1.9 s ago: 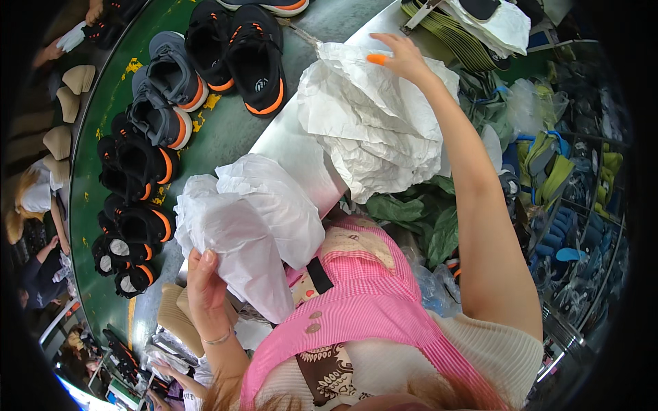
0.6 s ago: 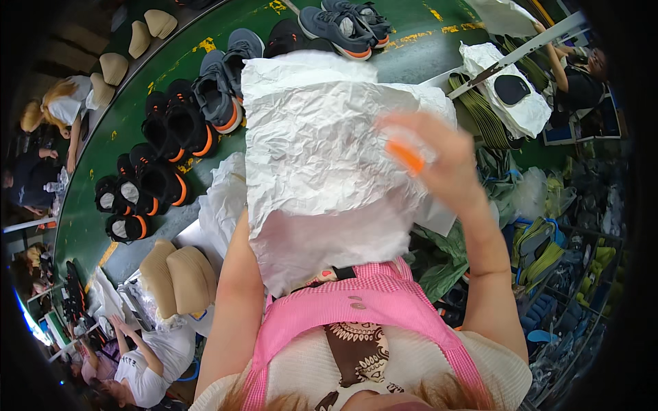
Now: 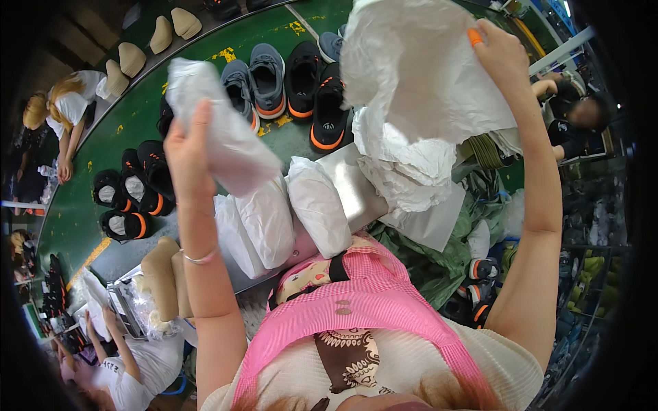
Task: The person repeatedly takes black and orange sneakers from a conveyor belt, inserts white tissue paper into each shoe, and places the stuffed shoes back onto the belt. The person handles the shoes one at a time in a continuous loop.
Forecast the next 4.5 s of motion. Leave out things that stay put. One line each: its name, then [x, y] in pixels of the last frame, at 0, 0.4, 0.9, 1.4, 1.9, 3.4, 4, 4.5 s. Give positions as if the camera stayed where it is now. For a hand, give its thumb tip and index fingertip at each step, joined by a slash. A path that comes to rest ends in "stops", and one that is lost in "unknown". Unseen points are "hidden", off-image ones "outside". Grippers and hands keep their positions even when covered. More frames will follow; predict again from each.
paper-wrapped shoe form: [219, 125] [331, 146] [313, 129] [292, 111] [269, 91] [183, 146] [169, 173] [221, 164]
white tissue paper sheet: [422, 67] [382, 156] [285, 163] [274, 161] [277, 105] [177, 146] [160, 173] [216, 161]
left hand: [219, 101]/[225, 103] [331, 122]/[337, 125] [272, 221]/[280, 212] [242, 171]/[244, 158] [231, 107]/[250, 90] [202, 177]/[209, 169] [223, 200]/[208, 184] [197, 202]/[211, 164]
right hand: [469, 33]/[475, 34] [355, 112]/[373, 119] [272, 123]/[301, 49] [288, 136]/[311, 76] [269, 110]/[308, 53] [280, 191]/[268, 172] [296, 170]/[254, 163] [281, 150]/[252, 151]

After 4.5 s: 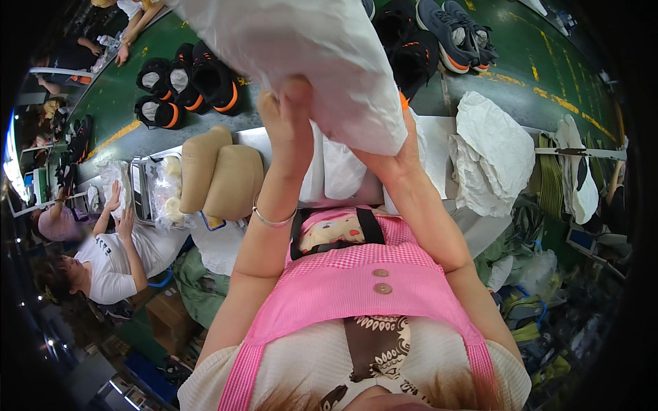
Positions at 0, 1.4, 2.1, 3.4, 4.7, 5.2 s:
paper-wrapped shoe form: [319, 67] [263, 96] [204, 86] [286, 51] [239, 68] [245, 65]
white tissue paper sheet: [314, 62] [263, 96] [204, 86] [286, 51] [239, 68] [245, 65]
black and orange sneaker: [214, 77] [214, 77] [210, 75] [256, 72] [251, 77] [258, 78]
left hand: [283, 89]/[307, 62] [224, 58]/[241, 62] [195, 76]/[196, 69] [237, 75]/[235, 67] [236, 56]/[241, 50] [241, 51]/[241, 46]
right hand: [385, 83]/[353, 71] [291, 134]/[297, 78] [216, 90]/[234, 67] [283, 56]/[308, 33] [246, 82]/[253, 55] [249, 67]/[253, 48]

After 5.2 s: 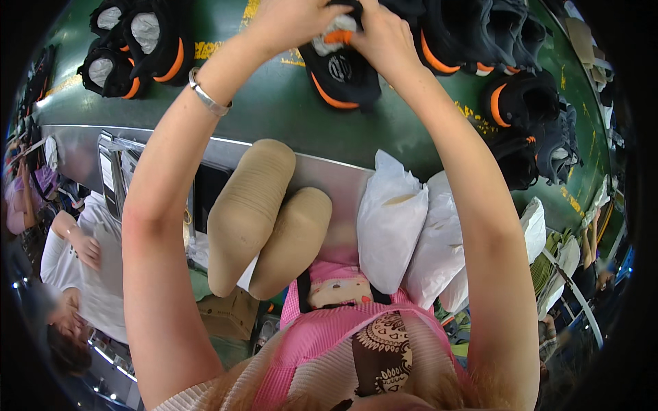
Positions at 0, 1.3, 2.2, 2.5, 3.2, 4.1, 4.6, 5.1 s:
paper-wrapped shoe form: [334, 33] [178, 15] outside stops
white tissue paper sheet: [334, 33] [178, 15] outside stops
paper-wrapped shoe form: [391, 222] [391, 222] [391, 222] [391, 222] [391, 222] [391, 222] [391, 222] [405, 231]
black and orange sneaker: [337, 57] [210, 15] outside stops
black and orange sneaker: outside outside outside outside [486, 86] [462, 108] [465, 122] [500, 123]
black and orange sneaker: [444, 31] [444, 31] [430, 8] [433, 19] [507, 134] [497, 143] [503, 149] [503, 149]
black and orange sneaker: [514, 159] [514, 159] [510, 154] [508, 162] [539, 170] stops
left hand: [343, 9]/outside [185, 26]/[160, 10] outside [386, 2]/outside [481, 141]/[470, 103] [477, 55]/[464, 65] [477, 60]/[460, 47] [417, 199]/[414, 180]
right hand: [334, 34]/[356, 6] [400, 81]/[392, 63] [501, 165]/[531, 146] [516, 168]/[530, 144] [547, 175]/[557, 163] [504, 115]/[502, 106] [516, 219]/[530, 201] [485, 253]/[503, 236]

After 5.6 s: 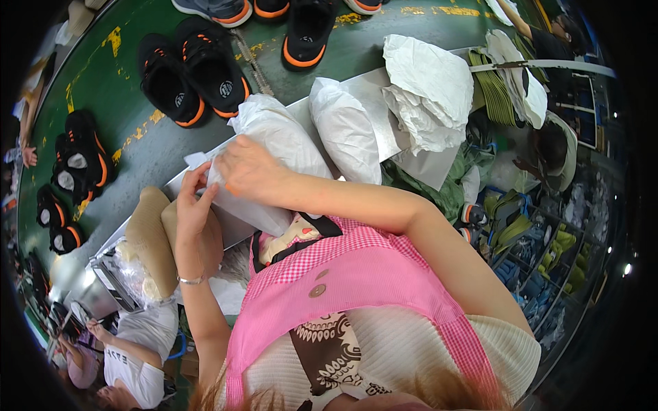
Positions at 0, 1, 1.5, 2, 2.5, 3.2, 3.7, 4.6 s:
paper-wrapped shoe form: [245, 200] [227, 181] [225, 160] [230, 138] [269, 93] [356, 87] outside hidden
white tissue paper sheet: [430, 77] [430, 77] [426, 75] [425, 68] [487, 63] [415, 77] [384, 109] [231, 87]
left hand: [216, 188]/[209, 162] [172, 166]/[181, 153] [186, 180]/[190, 165] [180, 157]/[190, 141] [206, 107]/[217, 94] [294, 83]/[295, 82] unknown
right hand: [231, 181]/[226, 167] [215, 190]/[204, 163] [406, 37]/[405, 26] [425, 47]/[425, 40] [469, 64]/[467, 49] [442, 43]/[442, 32] [452, 180]/[449, 178] [317, 2]/outside

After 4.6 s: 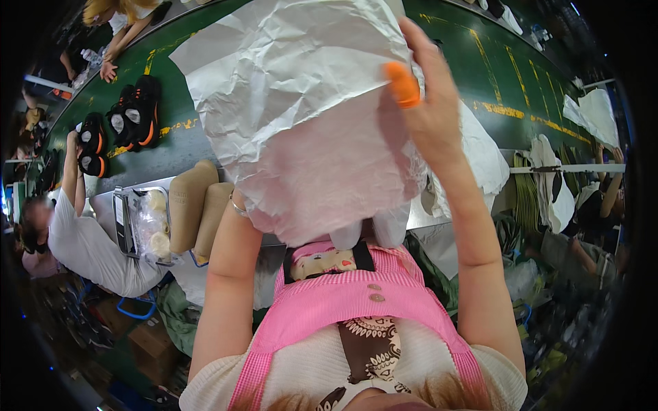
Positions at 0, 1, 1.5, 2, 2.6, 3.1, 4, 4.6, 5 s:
paper-wrapped shoe form: hidden [333, 112] [309, 129] [307, 89] [354, 113] [328, 92] [260, 163] [249, 100] [218, 117]
white tissue paper sheet: [303, 113] [359, 143] [351, 159] [347, 108] [375, 121] [341, 100] [247, 167] [243, 98] [204, 114]
black and orange sneaker: [226, 84] [226, 84] [226, 84] [226, 84] [226, 84] [226, 84] [226, 84] [207, 103] [196, 97]
left hand: [286, 111]/[302, 106] [268, 47]/[292, 36] [236, 70]/[279, 54] [218, 64]/[249, 31] [323, 113]/[326, 83] [326, 124]/[327, 107] [222, 123]/[228, 130] [204, 104]/[196, 98] [202, 97]/[200, 83]
right hand: [381, 73]/[413, 26] [344, 102]/[371, 42] [368, 97]/[350, 100] [360, 135]/[354, 120] [406, 121]/[383, 103] [380, 106]/[377, 101] [275, 190]/[284, 135] [264, 128]/[284, 89] [227, 120]/[252, 96]

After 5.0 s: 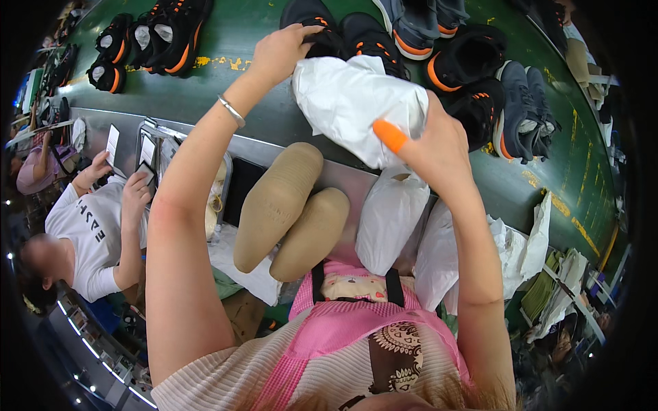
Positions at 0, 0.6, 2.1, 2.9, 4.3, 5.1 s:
paper-wrapped shoe form: [358, 108] [325, 91] [313, 69] [288, 74] [260, 54] [261, 58]
white tissue paper sheet: [358, 108] [325, 91] [313, 69] [288, 74] [260, 54] [261, 58]
black and orange sneaker: [311, 43] [292, 57] [313, 82] [292, 76] [270, 56] [277, 49]
black and orange sneaker: [475, 111] [475, 111] [475, 111] [475, 111] [475, 111] [421, 96]
black and orange sneaker: [466, 57] [466, 57] [466, 57] [466, 57] [466, 57] [431, 31]
left hand: [316, 45]/[319, 24] [308, 55]/[306, 45] [278, 60]/[275, 38] [266, 52]/[264, 42] [263, 67]/[248, 53] [265, 70]/[263, 59]
right hand: [381, 129]/[416, 104] [342, 112]/[364, 91] [330, 62]/[357, 43] [291, 88]/[307, 80] [285, 59]/[288, 38] [432, 68]/[419, 48]

